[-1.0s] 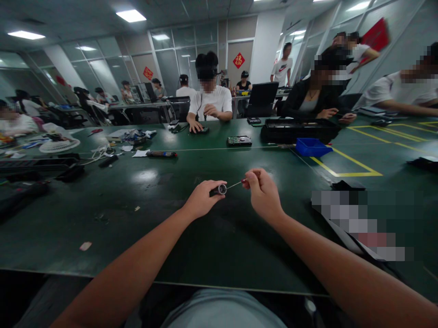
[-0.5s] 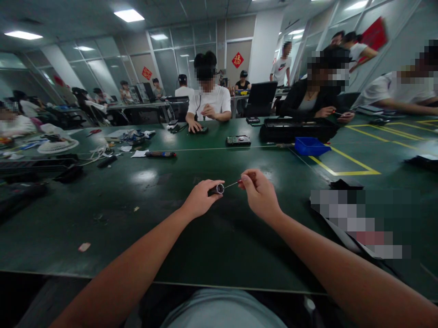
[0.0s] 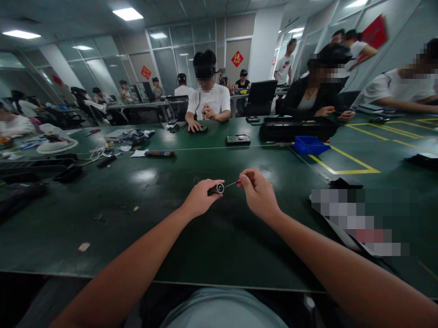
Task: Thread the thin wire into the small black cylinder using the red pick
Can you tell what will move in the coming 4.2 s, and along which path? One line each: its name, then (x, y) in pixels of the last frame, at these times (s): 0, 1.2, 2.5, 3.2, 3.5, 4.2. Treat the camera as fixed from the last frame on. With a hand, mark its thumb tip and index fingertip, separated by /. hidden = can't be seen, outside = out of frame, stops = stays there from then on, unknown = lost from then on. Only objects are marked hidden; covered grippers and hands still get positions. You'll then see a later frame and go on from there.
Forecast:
small black cylinder with silver rim: (217, 189) (216, 188) (216, 192) (210, 182) (218, 196) (211, 188)
small round metal insert: hidden hidden (220, 192) (228, 203) (228, 203) hidden
left hand: (221, 195)/(225, 182) (219, 194)/(224, 181) (220, 198)/(224, 185) (216, 187)/(216, 178) (227, 199)/(225, 194) (219, 190)/(218, 187)

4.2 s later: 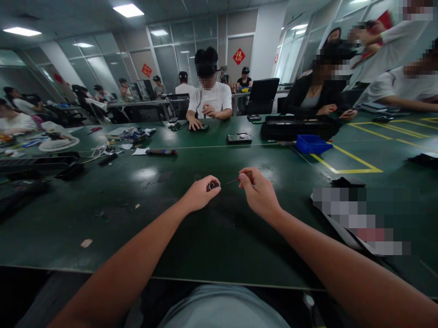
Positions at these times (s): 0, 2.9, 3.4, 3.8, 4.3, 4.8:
small black cylinder with silver rim: (212, 186) hidden hidden hidden (140, 171) (226, 192)

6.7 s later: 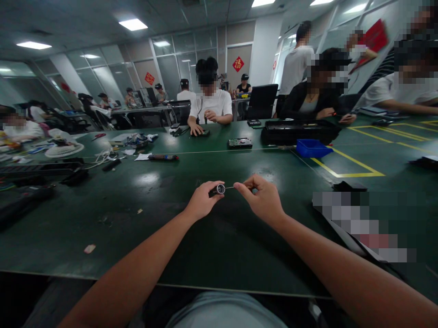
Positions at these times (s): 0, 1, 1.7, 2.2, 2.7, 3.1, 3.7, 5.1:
right hand: (236, 184)/(245, 191) (247, 175)/(241, 179) (252, 173)/(247, 177) (243, 178)/(244, 182) (247, 173)/(246, 180) (246, 175)/(245, 180) (239, 179)/(250, 191) (247, 174)/(238, 179)

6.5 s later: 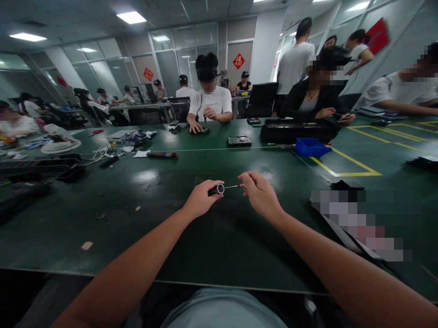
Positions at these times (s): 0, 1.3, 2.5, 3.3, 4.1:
small black cylinder with silver rim: (218, 189) (218, 188) (219, 191) (207, 178) (222, 192)
left hand: (222, 195)/(225, 183) (222, 194)/(225, 182) (223, 198)/(226, 185) (216, 177)/(214, 177) (228, 196)/(228, 197)

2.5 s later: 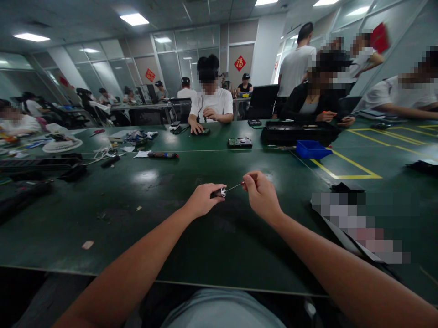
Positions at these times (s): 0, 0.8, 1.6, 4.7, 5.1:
small black cylinder with silver rim: (220, 192) (208, 179) (223, 193) hidden hidden
left hand: (223, 199)/(227, 187) (217, 178)/(215, 178) (228, 197)/(229, 198) unknown

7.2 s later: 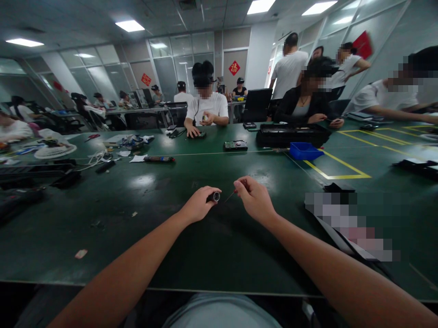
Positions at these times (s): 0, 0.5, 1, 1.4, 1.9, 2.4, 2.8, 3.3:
right hand: (236, 182)/(235, 188) (240, 180)/(237, 182) (236, 182)/(234, 183) (237, 181)/(235, 184) (239, 181)/(235, 185) (245, 173)/(242, 181) (245, 174)/(242, 179) (238, 181)/(236, 184)

